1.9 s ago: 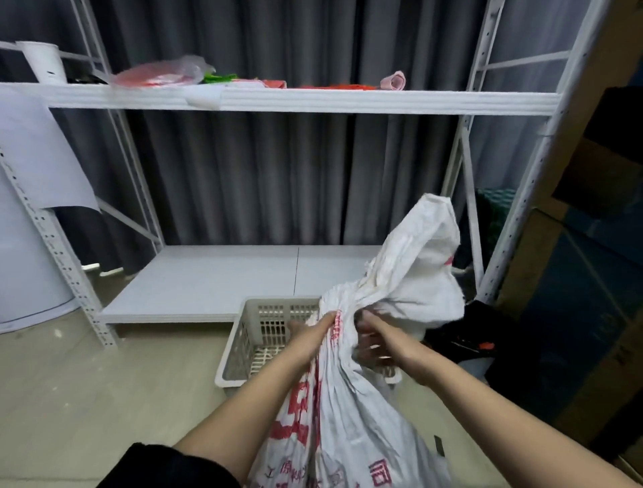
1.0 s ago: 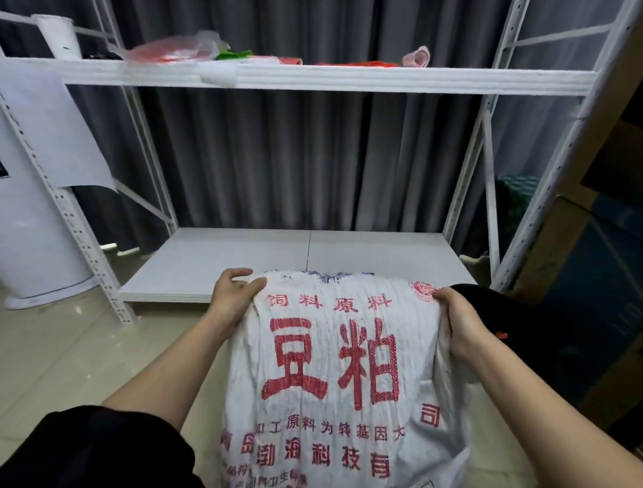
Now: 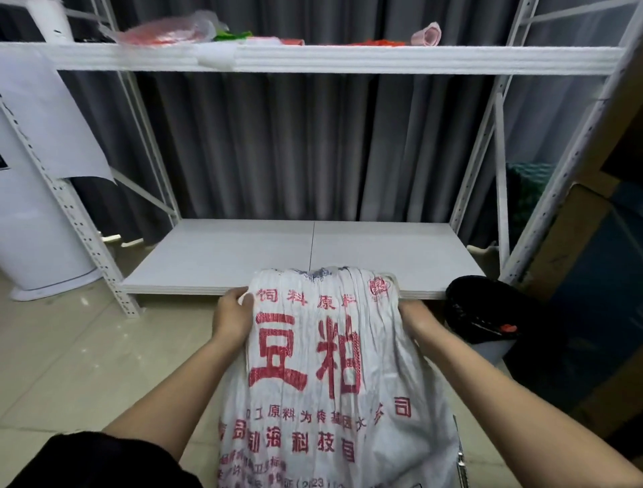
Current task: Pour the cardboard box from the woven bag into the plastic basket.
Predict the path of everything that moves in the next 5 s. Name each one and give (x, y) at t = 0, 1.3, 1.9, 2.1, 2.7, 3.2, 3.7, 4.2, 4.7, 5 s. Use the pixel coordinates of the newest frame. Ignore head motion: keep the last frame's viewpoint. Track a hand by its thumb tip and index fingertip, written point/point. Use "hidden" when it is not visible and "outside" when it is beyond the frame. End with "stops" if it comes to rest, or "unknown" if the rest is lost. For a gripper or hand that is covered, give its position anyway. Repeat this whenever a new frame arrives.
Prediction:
white woven bag with red print: (337, 382) (316, 395) (324, 441) (332, 431) (346, 407) (339, 413) (346, 365) (342, 338) (358, 301) (341, 280)
left hand: (246, 294)/(248, 291) (266, 350)/(243, 324) (251, 391)/(248, 406) (255, 318)/(259, 328) (266, 306)/(273, 296) (265, 297)/(264, 294) (340, 317)/(326, 272) (317, 388)/(342, 312) (301, 292)/(308, 273) (320, 212)/(310, 210)
right hand: (389, 303)/(383, 310) (377, 343)/(383, 323) (399, 388)/(401, 392) (393, 340)/(421, 316) (327, 475)/(350, 447) (314, 417)/(324, 422) (368, 248)/(373, 259) (359, 228)/(363, 229) (408, 299)/(414, 272) (402, 250)/(409, 233)

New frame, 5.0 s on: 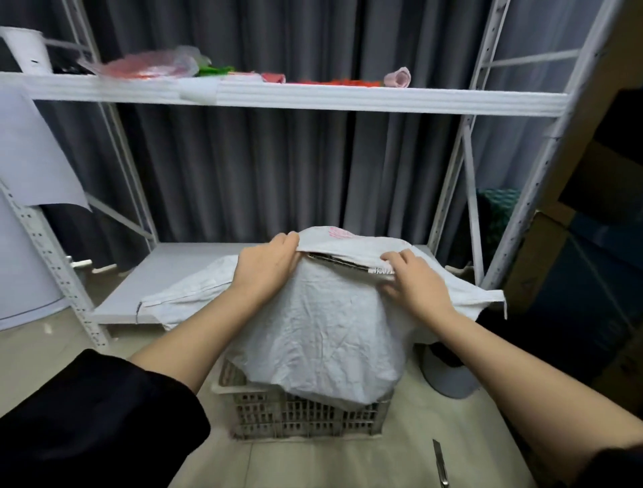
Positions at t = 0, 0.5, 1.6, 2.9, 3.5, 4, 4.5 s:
white woven bag with red print: (321, 312) (330, 275) (319, 276) (302, 312) (307, 308) (328, 305) (324, 297)
left hand: (299, 245)/(290, 243) (247, 222)/(244, 213) (224, 199)/(238, 184) (265, 311)/(257, 305) (288, 332)/(256, 268) (277, 253)/(283, 250) (293, 241)/(310, 231)
right hand: (380, 281)/(386, 263) (395, 171)/(406, 183) (411, 194)/(400, 185) (367, 283)/(363, 273) (371, 257)/(347, 249) (377, 313)/(375, 285) (365, 284)/(373, 257)

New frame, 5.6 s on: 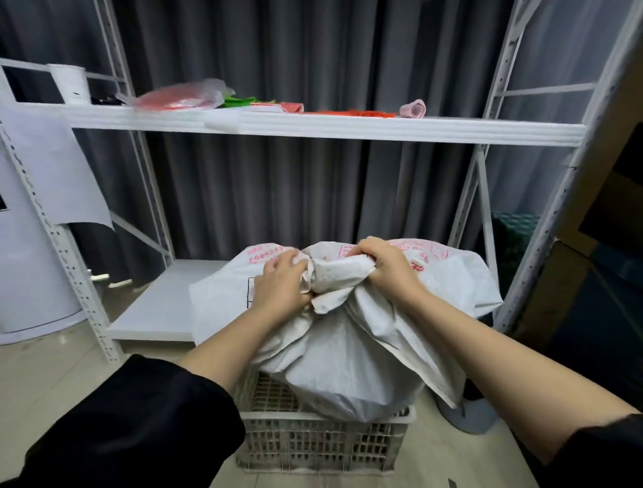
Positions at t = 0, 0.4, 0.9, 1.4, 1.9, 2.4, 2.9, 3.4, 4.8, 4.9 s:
white woven bag with red print: (342, 322) (331, 309) (330, 280) (332, 303) (341, 323) (334, 337) (331, 333) (327, 342) (338, 315) (334, 323)
left hand: (309, 292)/(308, 266) (294, 245)/(301, 237) (273, 194)/(273, 181) (279, 225)/(287, 227) (311, 319)/(311, 257) (305, 311)/(308, 294) (311, 309)/(310, 289) (289, 353)/(261, 300) (267, 249)/(272, 230) (255, 267)/(267, 247)
right hand: (356, 266)/(347, 264) (403, 266)/(398, 250) (405, 193)/(402, 186) (410, 225)/(406, 220) (395, 261)/(393, 270) (384, 333)/(382, 317) (400, 307)/(396, 281) (374, 304)/(372, 292) (405, 255)/(397, 229) (384, 287)/(378, 258)

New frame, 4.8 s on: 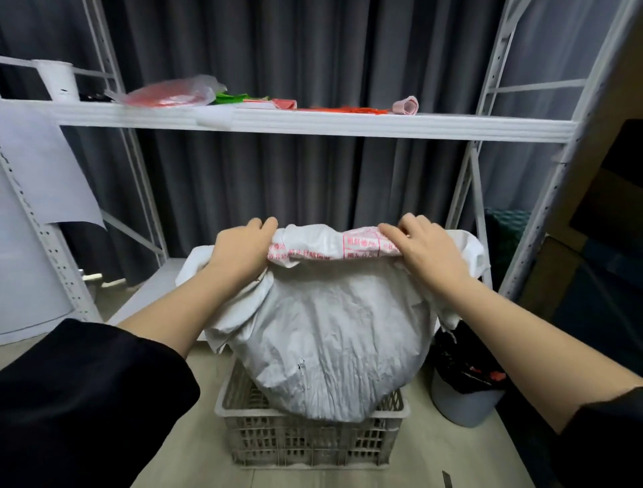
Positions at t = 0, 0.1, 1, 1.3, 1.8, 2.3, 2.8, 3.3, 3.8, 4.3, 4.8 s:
white woven bag with red print: (332, 312) (327, 320) (326, 343) (337, 350) (333, 321) (328, 280) (326, 273) (335, 280) (344, 277) (341, 304) (361, 313)
left hand: (260, 247)/(264, 228) (248, 265)/(260, 245) (275, 339)/(276, 266) (287, 358)/(287, 285) (272, 263)/(274, 250) (247, 182)/(252, 168) (273, 170)/(255, 176) (271, 173)/(260, 177) (267, 180)/(260, 168) (268, 225)/(264, 206) (301, 280)/(297, 205)
right hand: (398, 252)/(390, 225) (376, 284)/(371, 255) (369, 312)/(379, 308) (379, 334)/(376, 310) (397, 279)/(401, 271) (401, 224)/(417, 215) (410, 205)/(410, 196) (416, 194)/(423, 189) (419, 200)/(422, 194) (351, 269)/(367, 200) (377, 240)/(379, 229)

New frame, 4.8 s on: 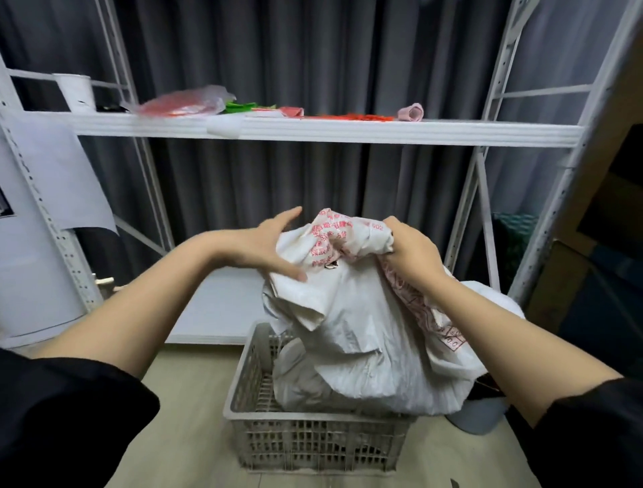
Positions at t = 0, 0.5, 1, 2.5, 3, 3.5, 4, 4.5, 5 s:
white woven bag with red print: (367, 317) (366, 313) (350, 308) (353, 270) (345, 266) (347, 265) (325, 260) (345, 269) (348, 268)
left hand: (308, 283)/(305, 211) (355, 260)/(326, 208) (286, 237)/(274, 232) (288, 161)/(259, 154) (281, 154)/(264, 154) (293, 170)/(283, 167) (264, 146)/(225, 151) (287, 164)/(251, 146) (299, 154)/(263, 169)
right hand: (383, 245)/(385, 234) (353, 241)/(347, 214) (424, 325)/(429, 250) (468, 179)/(460, 170) (393, 202)/(394, 197) (355, 235)/(364, 236) (331, 238)/(330, 247) (337, 237)/(331, 240) (283, 263)/(329, 255)

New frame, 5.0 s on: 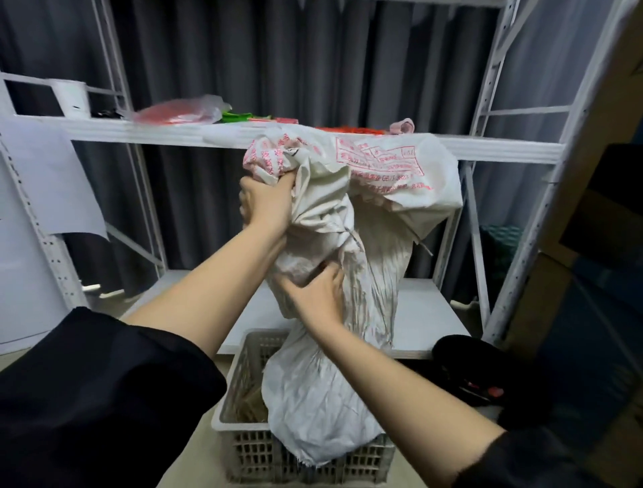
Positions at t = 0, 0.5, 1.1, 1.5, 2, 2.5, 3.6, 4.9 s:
white woven bag with red print: (342, 277) (345, 286) (334, 297) (333, 331) (327, 334) (332, 336) (295, 273) (208, 231)
left hand: (295, 165)/(259, 179) (308, 189)/(269, 168) (274, 218)/(258, 189) (268, 255)/(284, 254) (315, 302)/(303, 231) (280, 263)/(279, 264) (213, 115)/(222, 108) (72, 83)/(88, 65)
right hand: (277, 271)/(322, 263) (324, 257)/(315, 250) (409, 205)/(412, 205) (381, 282)/(373, 202) (361, 256)/(363, 258) (379, 307)/(373, 239) (402, 164)/(400, 156) (336, 187)/(328, 169)

